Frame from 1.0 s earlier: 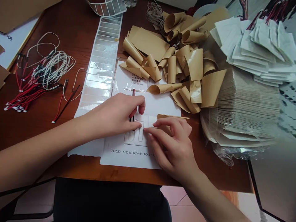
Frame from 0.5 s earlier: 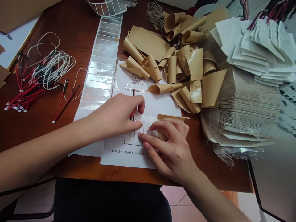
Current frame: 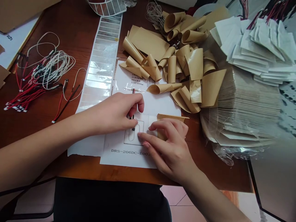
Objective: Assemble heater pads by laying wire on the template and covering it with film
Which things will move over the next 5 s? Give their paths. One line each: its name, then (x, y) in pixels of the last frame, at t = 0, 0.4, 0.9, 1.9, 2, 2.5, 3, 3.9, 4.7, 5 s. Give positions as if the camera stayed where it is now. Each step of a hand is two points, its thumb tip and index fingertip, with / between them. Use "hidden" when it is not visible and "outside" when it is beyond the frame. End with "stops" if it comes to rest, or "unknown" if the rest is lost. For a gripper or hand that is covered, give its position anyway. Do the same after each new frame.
brown backing paper: (166, 126) (166, 126) (166, 125) (166, 126) (166, 126) (166, 126) (165, 128) (165, 128) (164, 132) (164, 133)
left hand: (133, 121)/(139, 114) (133, 120)/(139, 115) (132, 120)/(139, 115) (134, 122)/(139, 115) (134, 121)/(139, 116) (133, 122)/(139, 116) (135, 114)/(138, 111) (137, 118)/(139, 112) (139, 124)/(139, 114) (138, 125)/(139, 114)
right hand: (147, 139)/(140, 136) (149, 138)/(142, 137) (151, 137)/(143, 134) (145, 137)/(139, 128) (145, 137)/(139, 128) (149, 135)/(144, 128) (150, 132)/(144, 124) (152, 131)/(145, 125) (145, 136)/(147, 125) (143, 137)/(146, 126)

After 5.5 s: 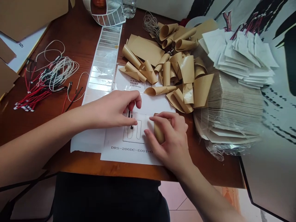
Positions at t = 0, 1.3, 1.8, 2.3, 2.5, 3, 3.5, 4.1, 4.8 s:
brown backing paper: (160, 131) (165, 133) (165, 127) (238, 96) hidden (153, 56) stops
small silver tape piece: (96, 88) (96, 88) (96, 88) (96, 88) (96, 88) (96, 88) (96, 88) (96, 88) (92, 106)
left hand: (135, 122)/(137, 110) (130, 113)/(130, 110) (127, 108)/(130, 109) (129, 110)/(129, 107) (128, 109)/(129, 107) (117, 120)/(122, 126) (93, 124)/(81, 106) (93, 114)/(83, 96) (90, 114)/(84, 103)
right hand: (148, 129)/(149, 120) (172, 153)/(164, 138) (180, 144)/(172, 140) (272, 111)/(256, 108) outside (178, 63)/(169, 65) (125, 102)/(130, 108) (94, 107)/(90, 108) (93, 106)/(91, 113)

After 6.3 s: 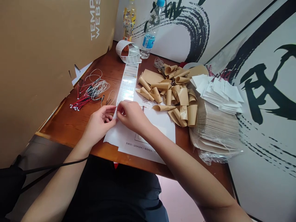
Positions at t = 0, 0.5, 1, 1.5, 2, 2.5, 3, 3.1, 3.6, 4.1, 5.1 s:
small silver tape piece: (117, 111) (121, 112) (148, 127) (141, 128) stops
left hand: (118, 119)/(117, 109) (117, 117)/(118, 111) (128, 121)/(130, 119) (135, 131)/(139, 131) (131, 124)/(137, 127) (132, 127)/(137, 128) (132, 128)/(139, 128) (132, 128)/(139, 128) (132, 127)/(139, 128) (133, 128)/(140, 128) (136, 128)/(136, 132)
right hand: (121, 111)/(118, 114) (125, 106)/(121, 107) (153, 128)/(149, 127) (144, 129)/(142, 130) (143, 130)/(140, 130) (142, 129)/(140, 131) (141, 129)/(140, 132) (141, 129)/(140, 131) (140, 133)/(138, 132) (143, 133)/(141, 137) (144, 132)/(141, 134)

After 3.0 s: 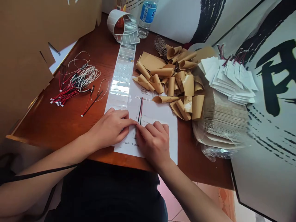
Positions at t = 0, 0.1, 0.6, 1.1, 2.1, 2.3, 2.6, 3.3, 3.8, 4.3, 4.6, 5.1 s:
left hand: (128, 126)/(137, 124) (128, 125)/(136, 124) (128, 123)/(136, 124) (130, 125)/(138, 125) (133, 126)/(133, 129) (133, 126)/(134, 128) (134, 125)/(134, 127) (133, 125)/(135, 126) (133, 124)/(137, 124) (136, 126)/(133, 127) (135, 124)/(131, 126) (136, 122)/(133, 124)
right hand: (139, 126)/(137, 128) (139, 126)/(137, 128) (138, 131)/(135, 129) (142, 131)/(139, 135) (143, 129)/(139, 132) (143, 129)/(139, 132) (142, 128)/(138, 128) (140, 130)/(136, 128) (141, 131)/(138, 132) (146, 129)/(142, 133) (147, 129)/(143, 133) (146, 129)/(141, 130)

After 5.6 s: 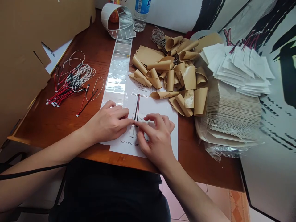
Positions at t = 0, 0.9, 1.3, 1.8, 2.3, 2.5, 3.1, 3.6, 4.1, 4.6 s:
left hand: (129, 120)/(132, 121) (130, 122)/(127, 123) (130, 122)/(126, 124) (130, 122)/(126, 124) (129, 122)/(127, 125) (130, 123)/(128, 126) (130, 121)/(129, 123) (129, 123)/(131, 124) (130, 126)/(132, 128) (129, 126)/(133, 127)
right hand: (141, 128)/(134, 124) (141, 128)/(134, 127) (140, 130)/(134, 130) (140, 129)/(134, 130) (140, 130)/(134, 130) (140, 129)/(134, 130) (140, 126)/(133, 123) (163, 119)/(156, 115) (164, 117)/(157, 116) (170, 116)/(161, 116)

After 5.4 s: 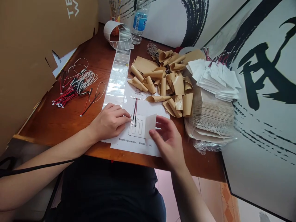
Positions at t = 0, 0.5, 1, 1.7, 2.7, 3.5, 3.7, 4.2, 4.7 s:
white adhesive pad: (145, 127) (139, 126) stops
left hand: (126, 120)/(129, 122) (124, 117)/(127, 120) (132, 127)/(133, 116) (132, 133)/(135, 110) (129, 126)/(135, 111) (129, 124)/(135, 112) (130, 126)/(136, 114) (131, 129)/(134, 105) (131, 130)/(132, 111)
right hand: (150, 128)/(154, 118) (140, 135)/(134, 127) (137, 134)/(133, 126) (132, 140)/(136, 118) (132, 134)/(132, 120) stops

